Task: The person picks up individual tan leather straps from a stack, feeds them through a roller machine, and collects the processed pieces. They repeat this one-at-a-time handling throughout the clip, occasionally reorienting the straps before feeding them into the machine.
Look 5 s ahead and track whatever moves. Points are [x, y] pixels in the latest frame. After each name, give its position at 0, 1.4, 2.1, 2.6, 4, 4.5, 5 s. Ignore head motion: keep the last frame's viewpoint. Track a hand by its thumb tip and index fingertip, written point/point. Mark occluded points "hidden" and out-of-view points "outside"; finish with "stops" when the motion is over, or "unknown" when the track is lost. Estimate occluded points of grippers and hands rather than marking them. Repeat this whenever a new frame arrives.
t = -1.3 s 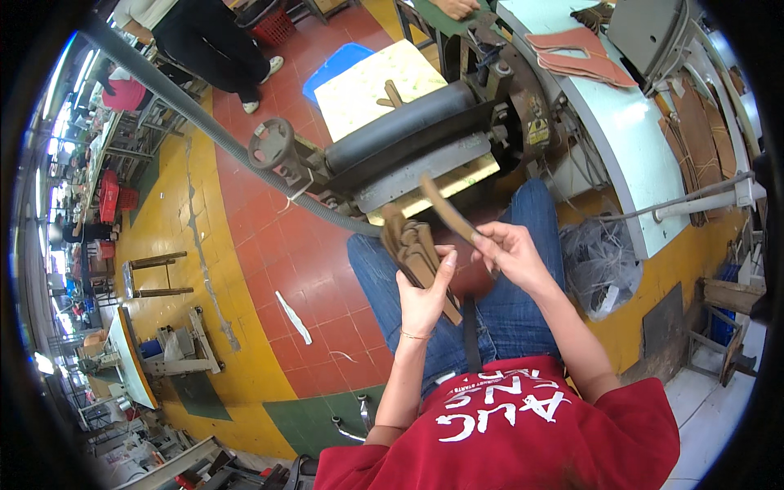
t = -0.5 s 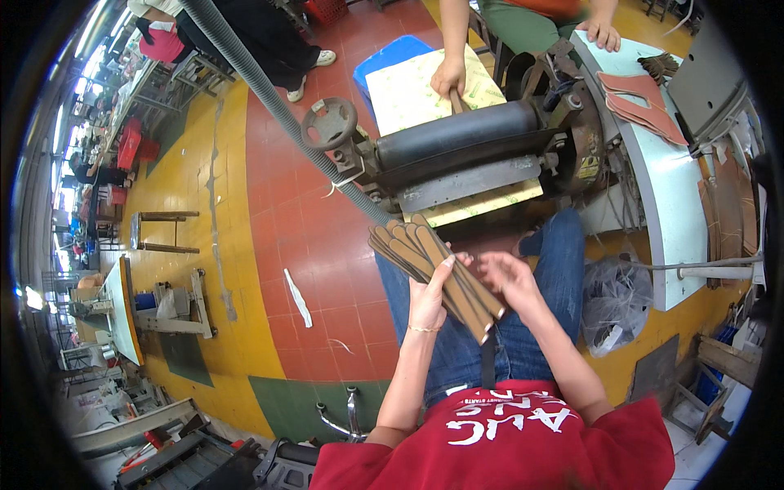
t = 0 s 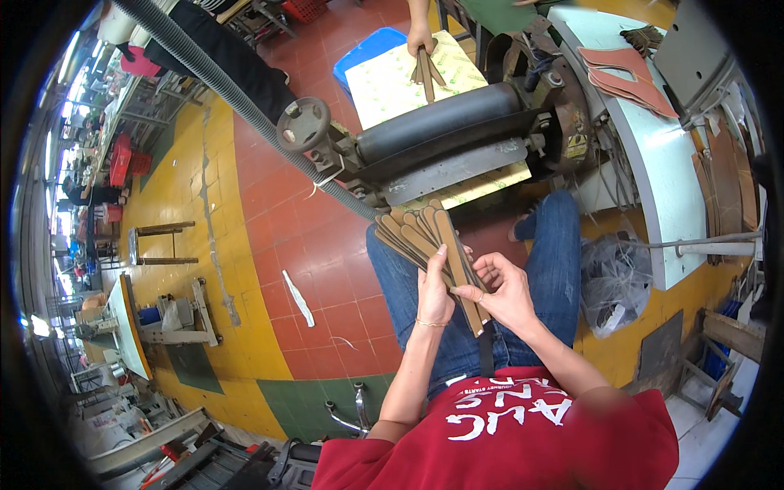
tan leather strap: [461, 269] [428, 85] stops
tan leather strap: hidden [459, 237] [439, 86] [439, 86] [439, 86] [439, 86] hidden
tan leather strap: hidden hidden [447, 241] [445, 225] [444, 91] [444, 91] hidden
tan leather strap: hidden hidden hidden hidden hidden [479, 207] [448, 86]
left hand: [444, 245]/[450, 234] [447, 241]/[441, 232] [441, 241]/[435, 232] [440, 231]/[431, 224] [429, 234]/[434, 224] [442, 225]/[439, 216] [421, 228]/[435, 217]
right hand: [462, 288]/[477, 271] [480, 269]/[481, 269] [489, 200]/[487, 200] [483, 243]/[483, 238] [488, 173]/[479, 182] [492, 239]/[487, 245] [474, 187]/[475, 191]

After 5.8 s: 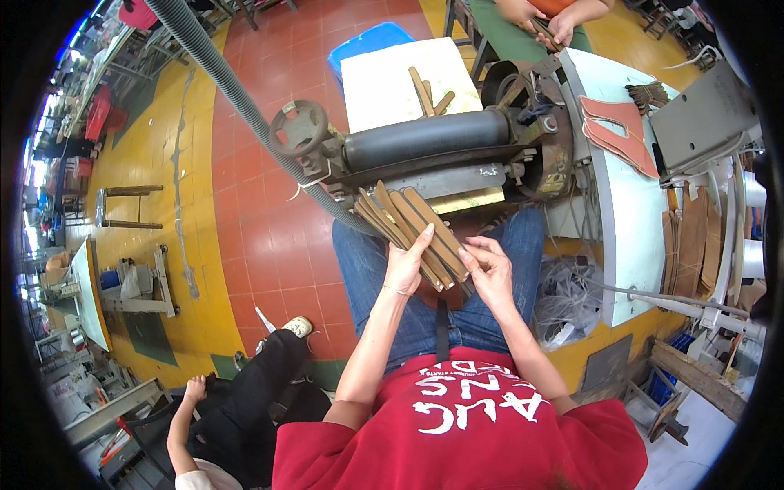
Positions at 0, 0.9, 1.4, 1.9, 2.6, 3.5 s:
bundle of tan leather straps: [410, 235] [397, 243] [396, 246] [399, 246] [395, 247] [404, 248]
tan leather strap: [439, 230] [430, 236] [461, 190] hidden hidden hidden
tan leather strap: hidden hidden [420, 248] [435, 237] [458, 170] hidden
left hand: [428, 226]/[428, 215] [424, 231]/[420, 223] [414, 237]/[413, 227] [423, 232]/[422, 226] [415, 239]/[409, 229] [416, 239]/[425, 230]
right hand: [466, 252]/[464, 247] [456, 259]/[457, 256] [469, 199]/[467, 198] [454, 262]/[455, 256] [472, 207]/[479, 205] [477, 205]/[465, 212]

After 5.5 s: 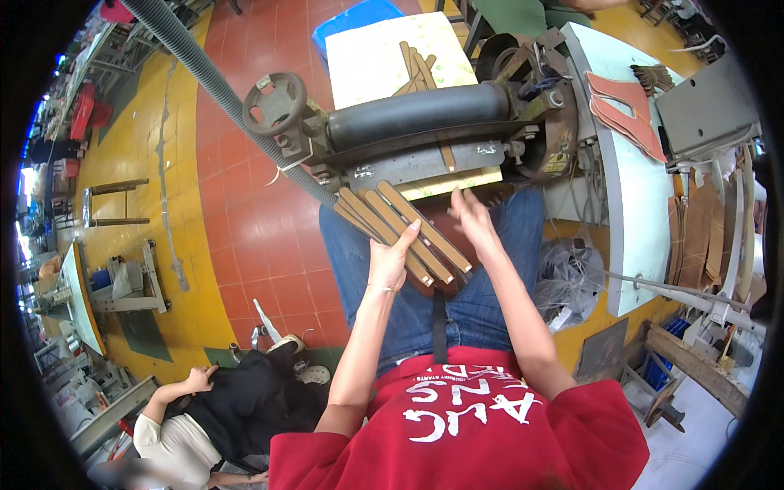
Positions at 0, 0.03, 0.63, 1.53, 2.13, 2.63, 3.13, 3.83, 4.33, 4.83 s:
tan leather strap: [425, 227] [425, 225] [457, 166] hidden hidden hidden hidden hidden hidden hidden
tan leather strap: hidden hidden hidden hidden [438, 232] [424, 225] [454, 167] hidden hidden hidden
tan leather strap: hidden hidden hidden hidden hidden hidden hidden hidden [416, 229] [455, 170]
left hand: [418, 224]/[411, 217] [417, 223]/[411, 217] [406, 220]/[411, 212] [413, 226]/[421, 210] [410, 223]/[420, 210] [424, 218]/[428, 203] [395, 222]/[418, 211] [396, 222]/[424, 208] [412, 222]/[432, 209] [401, 226]/[424, 212]
right hand: [454, 190]/[453, 192] [451, 206]/[450, 203] [462, 175]/[464, 173] [453, 194]/[467, 189] [468, 251]/[464, 238] [459, 247]/[455, 240] [459, 181]/[456, 179] [463, 198]/[457, 198] [443, 272]/[437, 269] [462, 184]/[457, 184]

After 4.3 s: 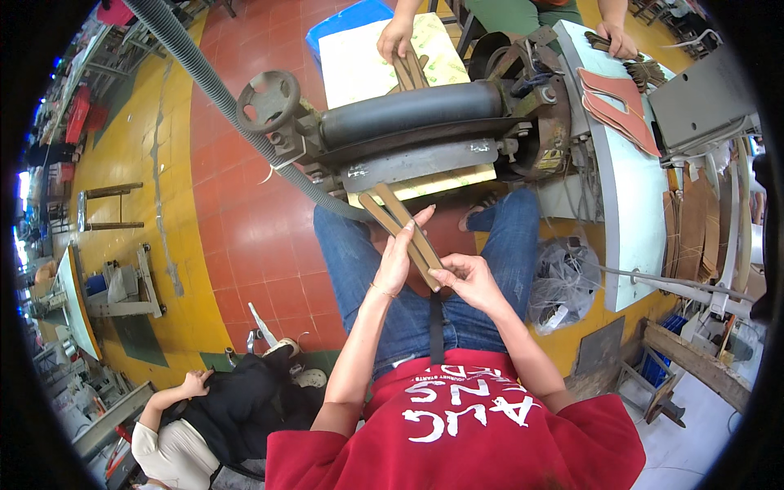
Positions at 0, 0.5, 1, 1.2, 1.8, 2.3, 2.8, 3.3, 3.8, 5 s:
thick bundle of tan leather straps: [670, 234] [670, 234] [670, 234] [670, 234] [670, 234] [670, 234] [670, 234] [662, 232] [664, 307] [524, 328]
tan leather strap: [410, 228] [449, 169] hidden hidden hidden hidden hidden hidden hidden hidden
tan leather strap: hidden [397, 245] [428, 226] [446, 192] hidden hidden hidden hidden hidden hidden
left hand: [406, 220]/[426, 208] [395, 225]/[418, 211] [418, 229]/[431, 214] [429, 236]/[430, 223] [400, 232]/[403, 230] [394, 225]/[397, 224] [393, 225]/[395, 225] [393, 227]/[396, 224] [410, 243]/[412, 237] [496, 329]/[515, 287]
right hand: [438, 271]/[432, 268] [456, 183]/[451, 183] [449, 258]/[444, 262] [461, 226]/[455, 230] [450, 236]/[443, 235] [537, 275]/[530, 270] [658, 296]/[671, 290] [659, 255]/[667, 258] [670, 321]/[674, 324] [561, 295]/[555, 258]

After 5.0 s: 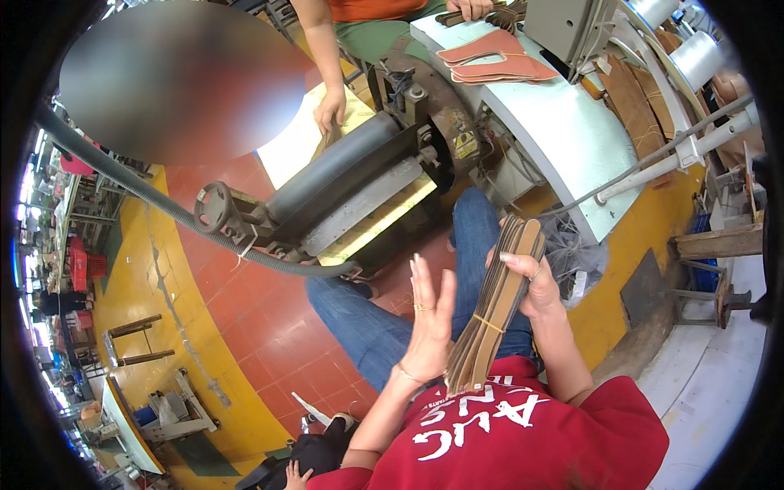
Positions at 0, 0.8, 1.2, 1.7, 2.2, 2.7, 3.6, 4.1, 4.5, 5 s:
thick bundle of tan leather straps: [496, 304] [434, 265] [433, 269] [469, 308] [403, 297] [406, 284] [440, 317] [426, 312] [386, 288] [372, 288]
tan leather strap: hidden hidden hidden hidden hidden hidden hidden hidden [359, 273] [366, 238]
yellow rubber band: [488, 323] [435, 288] [433, 286] [494, 226] [553, 121] [568, 113] stops
left hand: [477, 319]/[458, 268] [461, 307]/[447, 271] [458, 304]/[440, 271] [464, 353]/[472, 318] [426, 344]/[431, 319] [442, 324]/[443, 312] [445, 367]/[435, 294] [430, 316]/[456, 296] [397, 274]/[397, 263] [374, 275]/[374, 261]
right hand: [510, 255]/[497, 226] [470, 300]/[460, 283] [462, 295]/[454, 279] [498, 216]/[518, 243] [554, 120]/[554, 120] [564, 128]/[595, 112] [419, 340]/[403, 305] [402, 307]/[395, 258] [421, 304]/[431, 285] [424, 246]/[425, 254]

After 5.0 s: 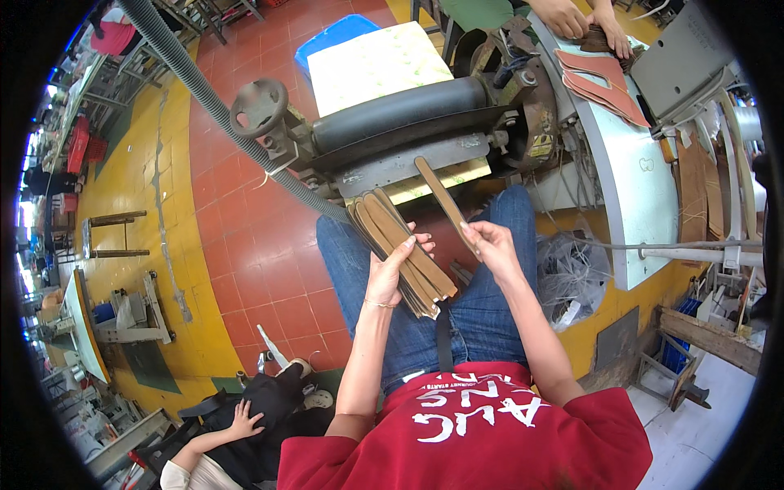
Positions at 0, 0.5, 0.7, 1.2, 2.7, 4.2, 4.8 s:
thick bundle of tan leather straps: [401, 252] [399, 253] [400, 251] [405, 253] [400, 240] [393, 236] [392, 240]
tan leather strap: [447, 206] [377, 79] stops
tan leather strap: hidden hidden [411, 239] [437, 207] [385, 72] stops
left hand: [411, 241]/[411, 224] [403, 252]/[406, 214] [411, 250]/[410, 213] [413, 237]/[412, 221] [412, 230]/[412, 214] [405, 224]/[403, 215] [399, 223]/[400, 215]
right hand: [465, 227]/[462, 235] [445, 229]/[459, 209] [440, 277]/[451, 263] [465, 258]/[464, 248] [436, 266]/[445, 259] [439, 176]/[439, 181] [453, 205]/[452, 207]

